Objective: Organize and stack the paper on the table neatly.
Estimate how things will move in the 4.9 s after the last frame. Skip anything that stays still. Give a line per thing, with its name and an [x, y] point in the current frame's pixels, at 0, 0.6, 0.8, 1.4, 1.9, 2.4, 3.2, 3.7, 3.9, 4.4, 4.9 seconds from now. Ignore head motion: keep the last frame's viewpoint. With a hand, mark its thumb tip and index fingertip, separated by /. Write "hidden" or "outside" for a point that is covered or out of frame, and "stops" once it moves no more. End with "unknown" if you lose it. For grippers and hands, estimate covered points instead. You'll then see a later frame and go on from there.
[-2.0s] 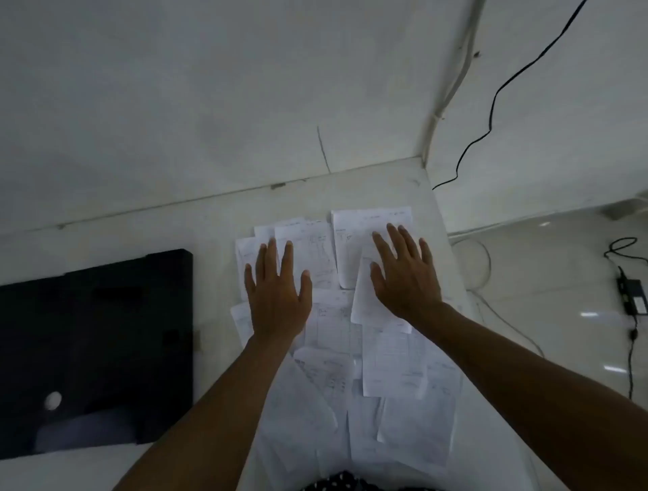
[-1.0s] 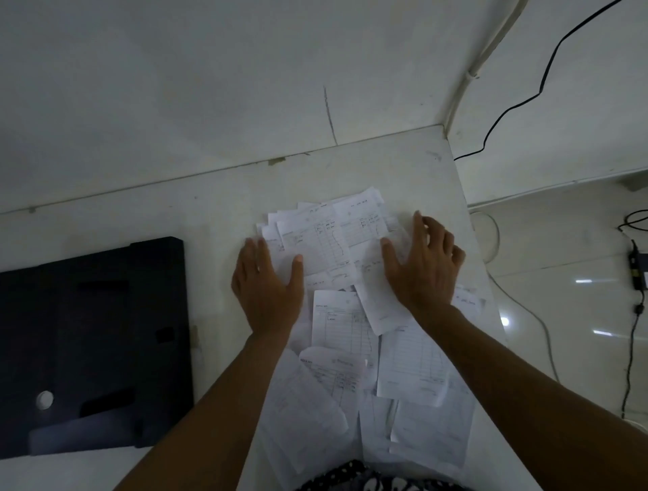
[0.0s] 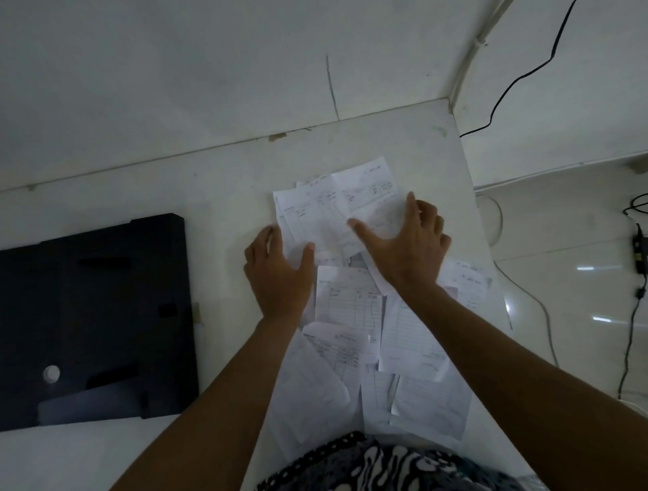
stack of white paper receipts: [354, 289] [345, 290] [346, 290] [356, 306] [357, 314] [355, 301] [350, 319] [348, 320] [350, 317] [352, 300] [351, 289]
left hand: [306, 244]/[275, 229] [309, 240]/[286, 222] [305, 245]/[288, 225] [306, 292]/[270, 265] [318, 310]/[288, 286] [332, 300]/[301, 282] [313, 324]/[301, 318] [322, 336]/[306, 328] [326, 334]/[313, 325] [312, 239]/[278, 228] [316, 207]/[310, 205]
right hand: [358, 220]/[412, 196] [358, 224]/[376, 200] [367, 209]/[401, 191] [390, 270]/[414, 240] [404, 289]/[442, 265] [368, 307]/[410, 275] [403, 315]/[411, 316] [388, 329]/[402, 320] [395, 312]/[399, 311] [394, 219]/[425, 196] [392, 215]/[420, 194]

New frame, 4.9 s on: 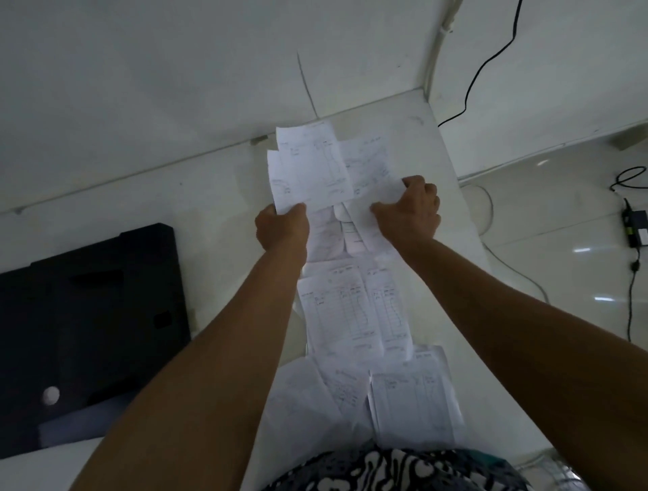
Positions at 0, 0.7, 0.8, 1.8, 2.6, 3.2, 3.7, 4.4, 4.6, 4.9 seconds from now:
stack of white paper receipts: [344, 283] [335, 284] [335, 285] [333, 281] [334, 287] [341, 309] [345, 332] [347, 354] [345, 358] [343, 359]
left hand: [303, 205]/[296, 204] [276, 218]/[265, 213] [278, 222]/[271, 217] [291, 174]/[289, 171] [296, 172]/[294, 157] [291, 287]/[266, 268] [300, 362]/[271, 336] [334, 436]/[313, 399] [322, 441]/[303, 407] [313, 438]/[303, 415]
right hand: [378, 206]/[404, 183] [354, 191]/[371, 184] [357, 184]/[366, 185] [311, 229]/[335, 196] [331, 207]/[350, 190] [370, 268]/[400, 240] [395, 339]/[428, 311] [374, 432]/[394, 412] [387, 439]/[421, 416] [377, 441]/[411, 414]

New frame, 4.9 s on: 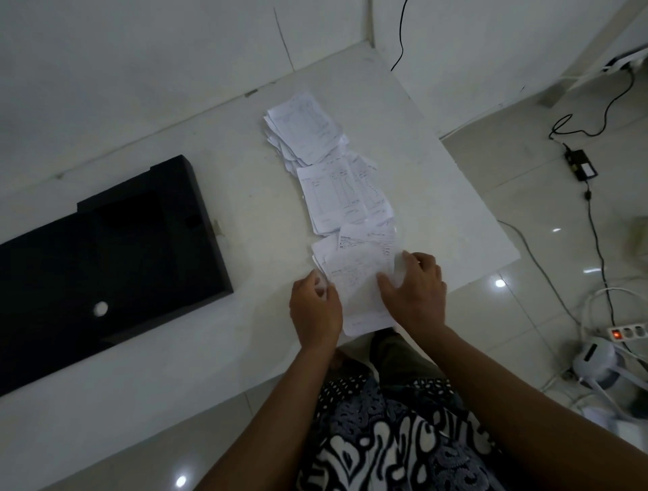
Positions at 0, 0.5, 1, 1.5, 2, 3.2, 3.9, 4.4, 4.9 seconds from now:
stack of white paper receipts: [342, 218] [343, 211] [348, 209] [356, 182] [336, 178] [324, 165] [330, 131] [349, 186] [351, 191]
left hand: [330, 281]/[318, 273] [324, 239]/[318, 233] [336, 212]/[335, 195] [335, 215]/[336, 195] [326, 208]/[320, 207] [294, 125]/[288, 129] [301, 95]/[299, 93] [327, 200]/[327, 202] [356, 142]/[355, 128]
right hand: [381, 274]/[404, 255] [376, 271]/[382, 267] [381, 273]/[382, 276] [423, 191]/[429, 188] [357, 193]/[376, 178] [309, 121]/[323, 116] [328, 83]/[337, 78] [367, 194]/[387, 180] [354, 236]/[361, 192]

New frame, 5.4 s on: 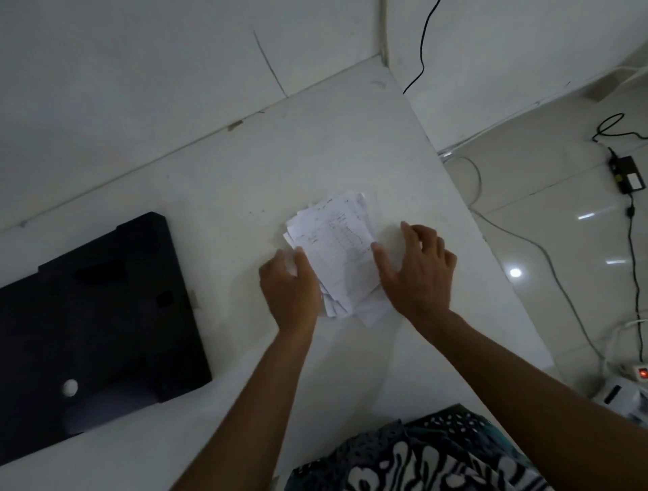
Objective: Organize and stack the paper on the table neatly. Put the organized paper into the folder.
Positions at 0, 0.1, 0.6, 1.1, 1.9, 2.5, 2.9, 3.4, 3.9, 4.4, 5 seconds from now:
stack of white paper receipts: [338, 255] [340, 256] [342, 260] [336, 256] [343, 247] [303, 198] [286, 182] [301, 191] [289, 170] [287, 173] [277, 170]
left hand: [295, 251]/[289, 255] [309, 255]/[317, 263] [308, 283]/[313, 280] [312, 267]/[313, 269] [329, 266]/[326, 250] [278, 210]/[274, 204] [269, 200]/[258, 189] [274, 203]/[260, 185] [266, 196]/[267, 192] [252, 174]/[249, 163] [249, 152]/[248, 158]
right hand: [376, 246]/[407, 225] [365, 241]/[387, 220] [372, 271]/[389, 264] [357, 255]/[379, 232] [351, 259]/[377, 215] [320, 200]/[321, 196] [306, 182]/[317, 168] [318, 198]/[324, 176] [312, 187]/[315, 172] [293, 175]/[318, 145] [280, 144]/[293, 147]

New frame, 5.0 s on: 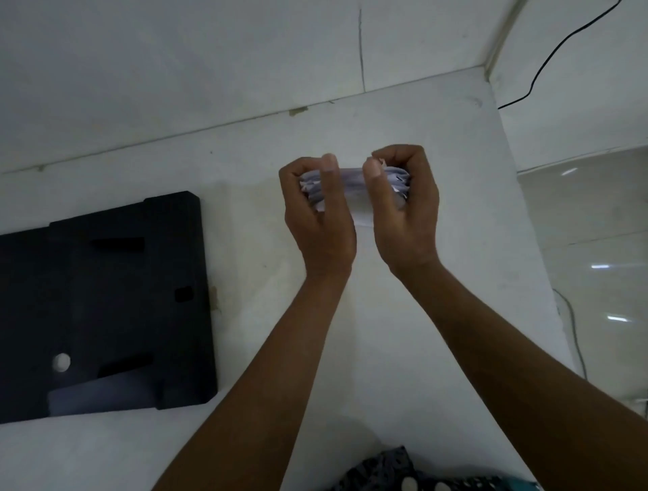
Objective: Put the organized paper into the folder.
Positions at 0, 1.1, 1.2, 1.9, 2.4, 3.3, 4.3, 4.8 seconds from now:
left hand: [328, 161]/[322, 166] [319, 207]/[324, 186] [322, 206]/[323, 185] [324, 175]/[306, 131] [313, 214]/[302, 212] [316, 211]/[284, 192] [332, 217]/[335, 212] [327, 222]/[333, 223]
right hand: [371, 162]/[379, 166] [371, 188]/[398, 157] [373, 202]/[394, 171] [393, 204]/[394, 200] [394, 206]/[398, 191] [391, 219]/[395, 217] [398, 218]/[391, 216] [393, 205]/[398, 186]

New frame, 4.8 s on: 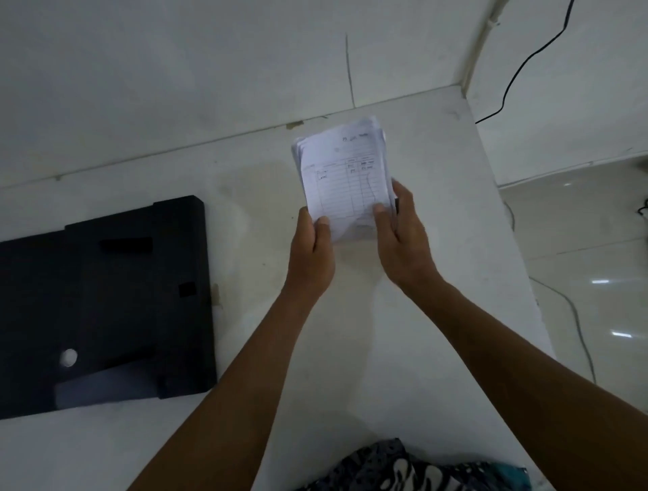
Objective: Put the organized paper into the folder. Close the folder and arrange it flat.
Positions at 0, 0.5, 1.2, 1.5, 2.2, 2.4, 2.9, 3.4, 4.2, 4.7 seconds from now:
stack of white paper receipts: [344, 180] [277, 198] [97, 299] [98, 309] [135, 300] [133, 302] [133, 297] [133, 297] [133, 297] hidden
black box folder: [96, 308] [96, 308] [96, 308] [96, 308] [96, 308] [96, 308] [96, 308] [126, 302] [21, 342] [130, 301]
left hand: [321, 219]/[326, 221] [243, 236]/[254, 225] [81, 320]/[71, 313] [91, 321]/[83, 326] [143, 309]/[149, 317] [135, 313]/[142, 321] [30, 355]/[16, 334] outside outside [24, 319]/[33, 290]
right hand: [379, 202]/[385, 186] [321, 222]/[321, 222] [143, 305]/[159, 298] [177, 300]/[196, 269] [187, 305]/[202, 270] [179, 311]/[198, 274] [69, 352]/[84, 303] outside/[6, 351] outside [28, 307]/[44, 271]

